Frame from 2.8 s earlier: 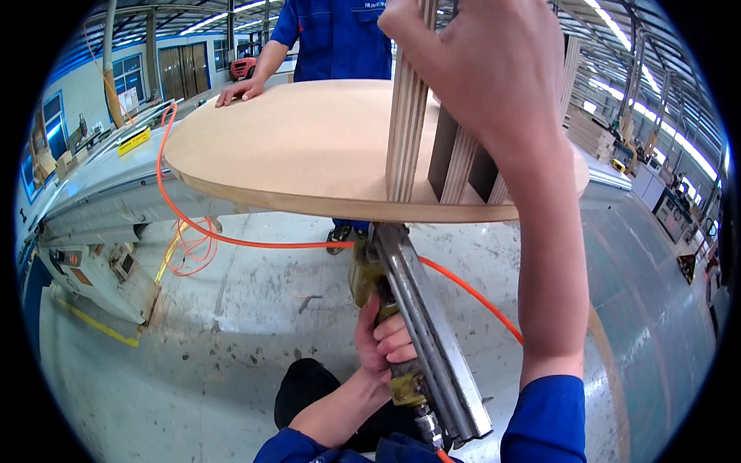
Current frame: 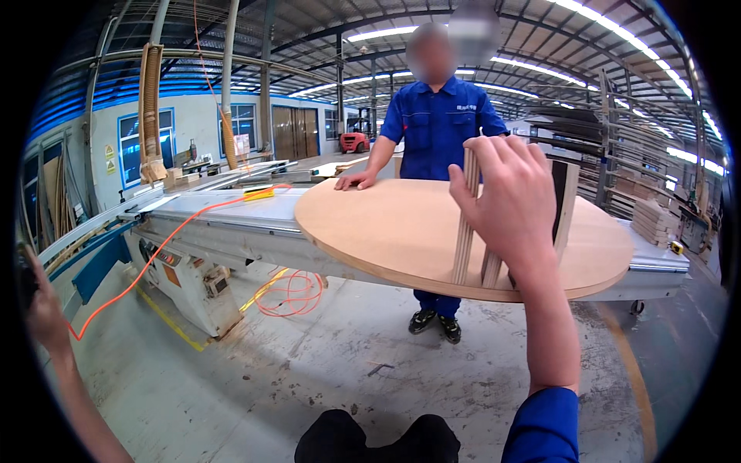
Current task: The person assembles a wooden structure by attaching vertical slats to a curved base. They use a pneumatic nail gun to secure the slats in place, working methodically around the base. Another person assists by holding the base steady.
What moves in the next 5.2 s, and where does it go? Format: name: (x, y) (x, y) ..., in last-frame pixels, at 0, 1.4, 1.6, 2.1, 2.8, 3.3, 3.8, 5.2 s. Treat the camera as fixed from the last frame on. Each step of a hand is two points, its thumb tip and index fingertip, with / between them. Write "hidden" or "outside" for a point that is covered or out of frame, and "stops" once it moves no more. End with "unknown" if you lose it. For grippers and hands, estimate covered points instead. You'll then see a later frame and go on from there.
yellow-green pneumatic nail gun: hidden (369, 193) (366, 206) (370, 208) (354, 207) (344, 216) stops
plywood slat with dark veneer: hidden (578, 245) (578, 245) (545, 230) (586, 320) (412, 406) (384, 395) (359, 377)
right hand: (464, 169)/(476, 150) (359, 250)/(371, 240) (410, 346)/(420, 325) (544, 234)/(544, 224) (605, 361)/(609, 345) (458, 427)/(451, 421) (428, 408)/(399, 402) (389, 398)/(386, 387)

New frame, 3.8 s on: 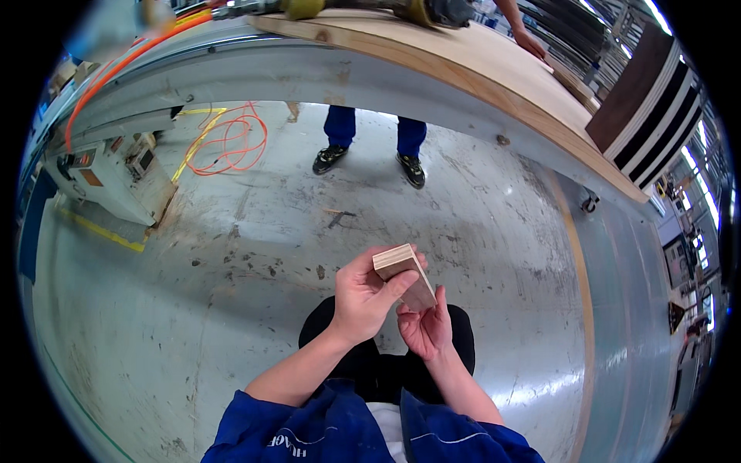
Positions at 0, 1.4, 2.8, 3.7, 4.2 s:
plywood slat with dark veneer: (405, 275) (370, 253) (582, 5) (604, 59) (610, 67)
left hand: (411, 274)/(409, 245) (340, 227)/(378, 227) (589, 56)/(578, 12) (608, 119)/(586, 74) (588, 151)/(572, 100)
right hand: (446, 283)/(410, 276) (420, 282)/(412, 265) (630, 221)/(647, 200) (625, 6)/outside (626, 25)/(629, 11)

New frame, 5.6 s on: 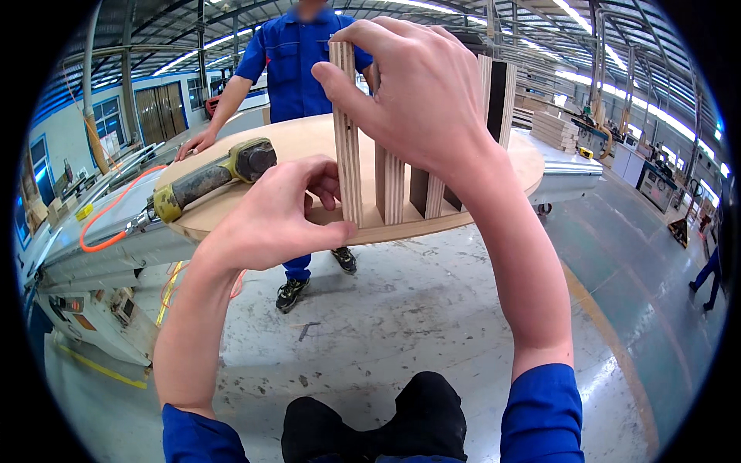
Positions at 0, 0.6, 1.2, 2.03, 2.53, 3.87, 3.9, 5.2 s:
plywood slat with dark veneer: (346, 137) (345, 136) (343, 136) (340, 164) (320, 161) (343, 150) (344, 150) (334, 133)
left hand: (358, 231)/(353, 182) (355, 233)/(352, 179) (350, 231)/(346, 200) (342, 231)/(338, 174) (328, 222)/(308, 157) (359, 230)/(358, 185) (359, 230)/(358, 185) (351, 227)/(345, 192)
right hand: (329, 72)/(362, 60) (329, 72)/(359, 57) (327, 74)/(354, 59) (323, 76)/(355, 69) (304, 82)/(335, 70) (296, 117)/(320, 82) (298, 116)/(321, 83) outside/(428, 10)

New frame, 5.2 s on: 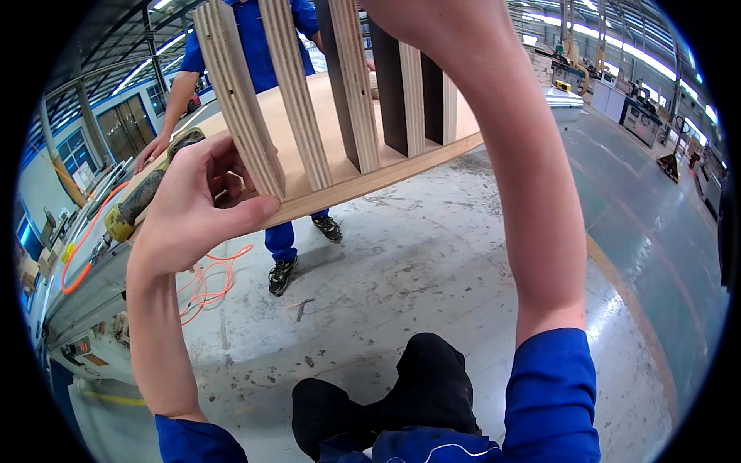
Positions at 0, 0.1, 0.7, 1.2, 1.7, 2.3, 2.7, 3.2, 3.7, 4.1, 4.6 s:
yellow-green pneumatic nail gun: (145, 191) (145, 191) (145, 191) (145, 191) (145, 191) (145, 191) (156, 175) (229, 395) (337, 315) (351, 305) (353, 303)
plywood slat with dark veneer: (241, 102) (241, 102) (239, 112) (240, 115) (242, 116) (240, 105) (200, 119) (235, 134) (210, 146) (221, 153) (220, 155)
left hand: (277, 202)/(272, 162) (276, 200)/(272, 161) (280, 206)/(273, 156) (274, 201)/(273, 148) (280, 207)/(275, 165) (204, 179)/(193, 126) (155, 196)/(147, 167) (245, 413)/(227, 390) (305, 304)/(320, 287) (319, 288)/(330, 272) (320, 289)/(333, 277)

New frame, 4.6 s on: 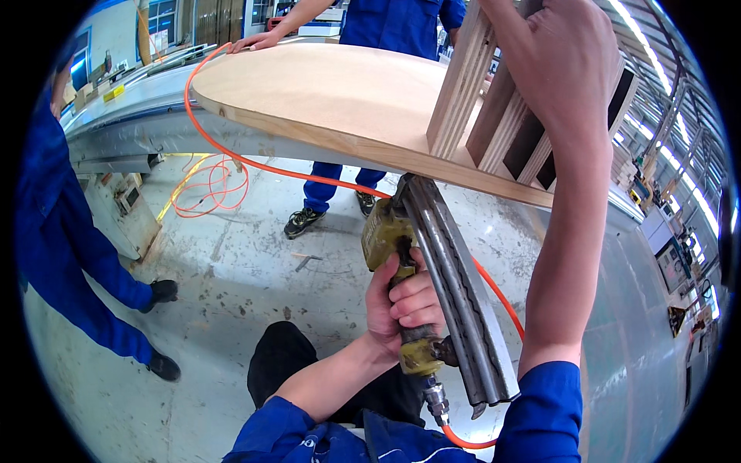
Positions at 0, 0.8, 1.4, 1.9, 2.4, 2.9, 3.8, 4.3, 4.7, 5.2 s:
yellow-green pneumatic nail gun: (419, 284) (414, 294) (420, 299) (421, 300) (416, 299) (120, 247) (284, 56) (271, 66) stops
plywood slat with dark veneer: (461, 79) (467, 57) (466, 60) (473, 57) (468, 63) (487, 33) stops
left hand: (389, 255)/(413, 250) (383, 267)/(411, 264) (390, 269)/(416, 267) (391, 267)/(418, 265) (380, 270)/(405, 267) (115, 247)/(139, 243) (297, 79)/(287, 50) (368, 156)/(396, 116) (344, 182)/(341, 151) (349, 259)/(368, 191)
right hand: outside (464, 3)/(500, 3) (462, 2)/(501, 1) (463, 2)/(500, 5) outside (417, 153)/(468, 18) (449, 141)/(472, 57) (439, 188)/(455, 145) (432, 209)/(437, 175) (534, 333)/(541, 276)

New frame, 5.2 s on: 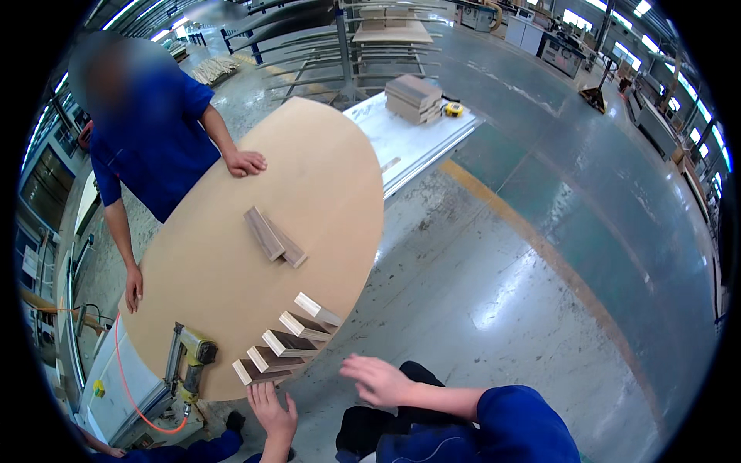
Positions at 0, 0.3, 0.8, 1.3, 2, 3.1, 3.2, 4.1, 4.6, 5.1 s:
bundle of plywood slats: (424, 93) (424, 93) (424, 93) (424, 93) (418, 96) (422, 114) (423, 114) (423, 113) (446, 108) (443, 93)
left hand: (288, 397)/(270, 380) (305, 413)/(273, 385) (377, 382)/(378, 385) (403, 220)/(393, 218) (413, 98)/(401, 119) (425, 118)/(424, 142) (426, 119)/(424, 140) (433, 120)/(432, 132) (461, 106)/(449, 125) (465, 102)/(425, 119)
right hand: (360, 383)/(345, 367) (440, 277)/(439, 256) (446, 173)/(437, 156) (449, 97)/(445, 85) (414, 97)/(408, 107) (410, 104)/(405, 117) (410, 103)/(403, 117) (413, 103)/(400, 120) (442, 101)/(428, 112) (454, 78)/(417, 88)

